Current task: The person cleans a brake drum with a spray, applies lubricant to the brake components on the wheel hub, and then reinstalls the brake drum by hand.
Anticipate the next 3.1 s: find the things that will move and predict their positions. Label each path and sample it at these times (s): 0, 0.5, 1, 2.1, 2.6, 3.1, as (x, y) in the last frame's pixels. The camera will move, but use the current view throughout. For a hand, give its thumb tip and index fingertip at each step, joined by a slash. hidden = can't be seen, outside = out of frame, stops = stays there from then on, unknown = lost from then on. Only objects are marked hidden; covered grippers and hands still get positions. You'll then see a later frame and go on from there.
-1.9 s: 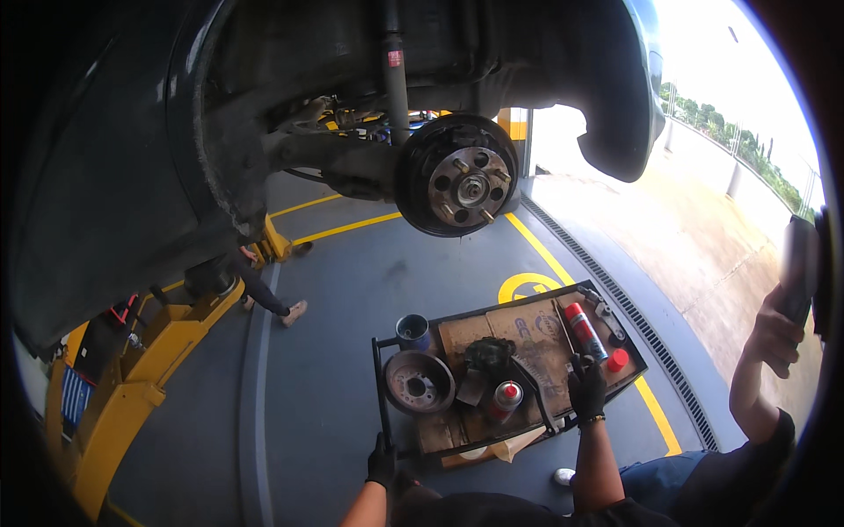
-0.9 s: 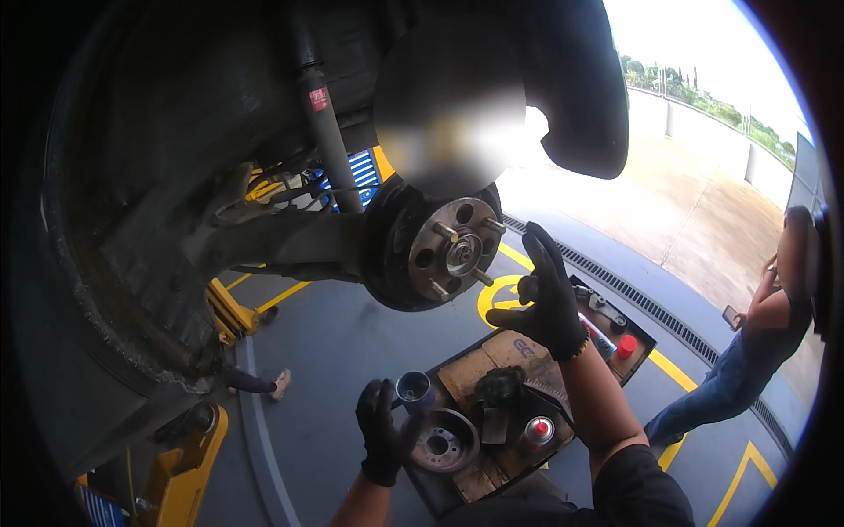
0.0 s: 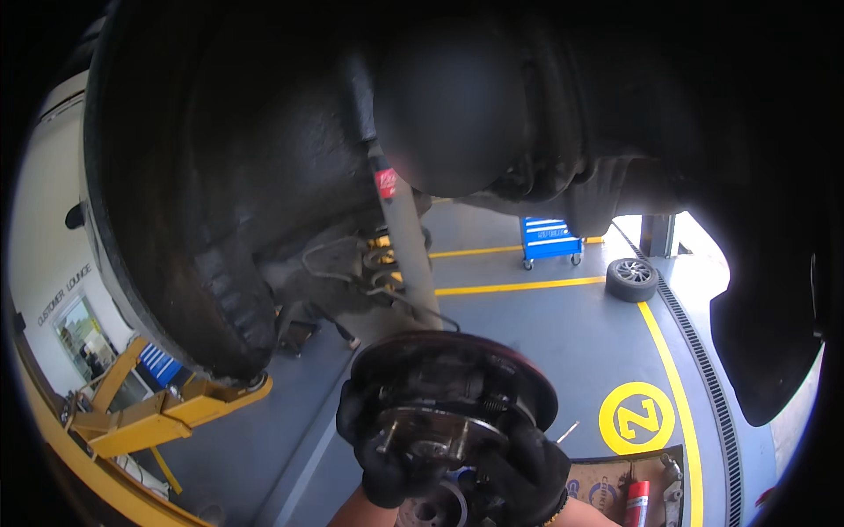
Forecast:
long screwdriver with black and blue handle: (559, 441) (510, 489) (513, 476) hidden hidden hidden
four-stud metal wheel hub: (433, 441) (467, 422) (455, 424) (474, 433) (473, 426) (461, 423)
left hand: (451, 434)/(389, 391) (447, 444)/(417, 403) (439, 441)/(407, 398) (412, 404)/(381, 361) (406, 399)/(398, 362) (452, 430)/(422, 366)
right hand: (474, 472)/(480, 437) (491, 465)/(497, 447) (489, 458)/(521, 412) (528, 448)/(538, 412) (485, 466)/(509, 435) (499, 454)/(513, 426)

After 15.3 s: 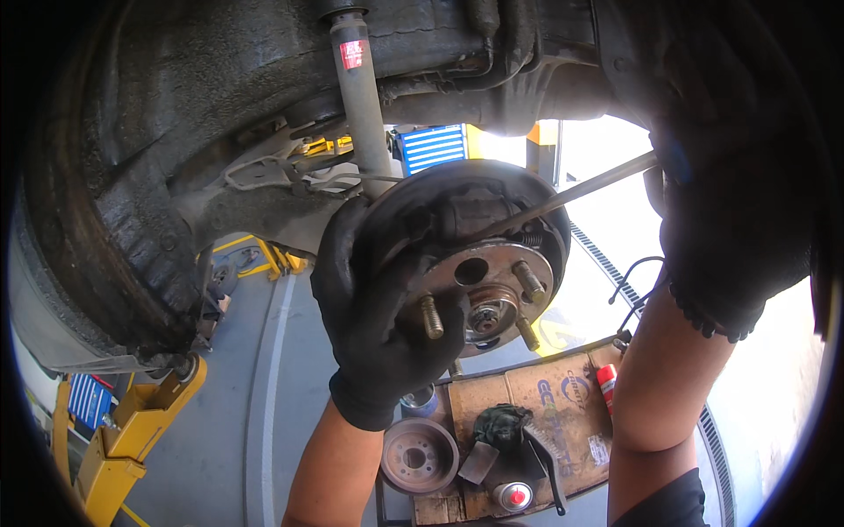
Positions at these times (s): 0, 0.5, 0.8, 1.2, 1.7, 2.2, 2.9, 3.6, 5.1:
rusty red brake drum: (418, 456) (418, 456) (418, 456) (418, 456) (418, 456) (416, 462) outside (470, 287) (466, 279)
left hand: (441, 288)/(429, 234) (444, 287)/(434, 236) (449, 280)/(436, 226) (446, 299)/(398, 223) (400, 495)/(399, 472) (404, 481)/(410, 470) (354, 440)/(371, 425) (369, 213)/(364, 189) (291, 291)/(269, 249)

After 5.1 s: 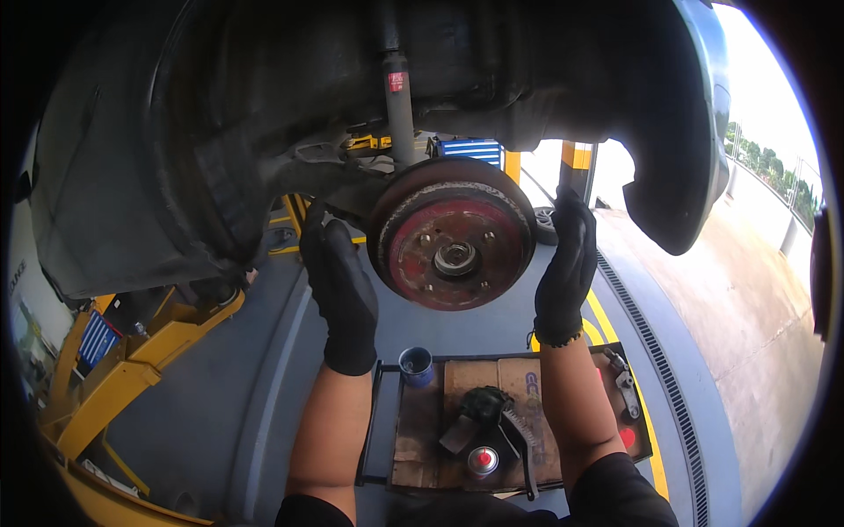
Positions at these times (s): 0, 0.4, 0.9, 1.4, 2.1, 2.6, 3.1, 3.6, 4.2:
rusty red brake drum: (452, 237) (451, 237) (458, 237) (476, 251) hidden hidden hidden (383, 471) (401, 439)
left hand: (337, 223)/(325, 200) (370, 216)/(372, 194) (399, 214)/(389, 185) (408, 236)/(398, 207) (481, 412)/(492, 377) (524, 419)/(552, 397) (538, 405)/(577, 407) (328, 441)/(358, 435) (387, 433)/(374, 424)
right hand: (574, 216)/(563, 189) (531, 211)/(528, 196) (535, 228)/(536, 208) (551, 237)/(547, 216) (559, 470)/(570, 418) (528, 487)/(546, 432) (482, 494)/(492, 444) (408, 477)/(422, 442) (409, 433)/(423, 433)

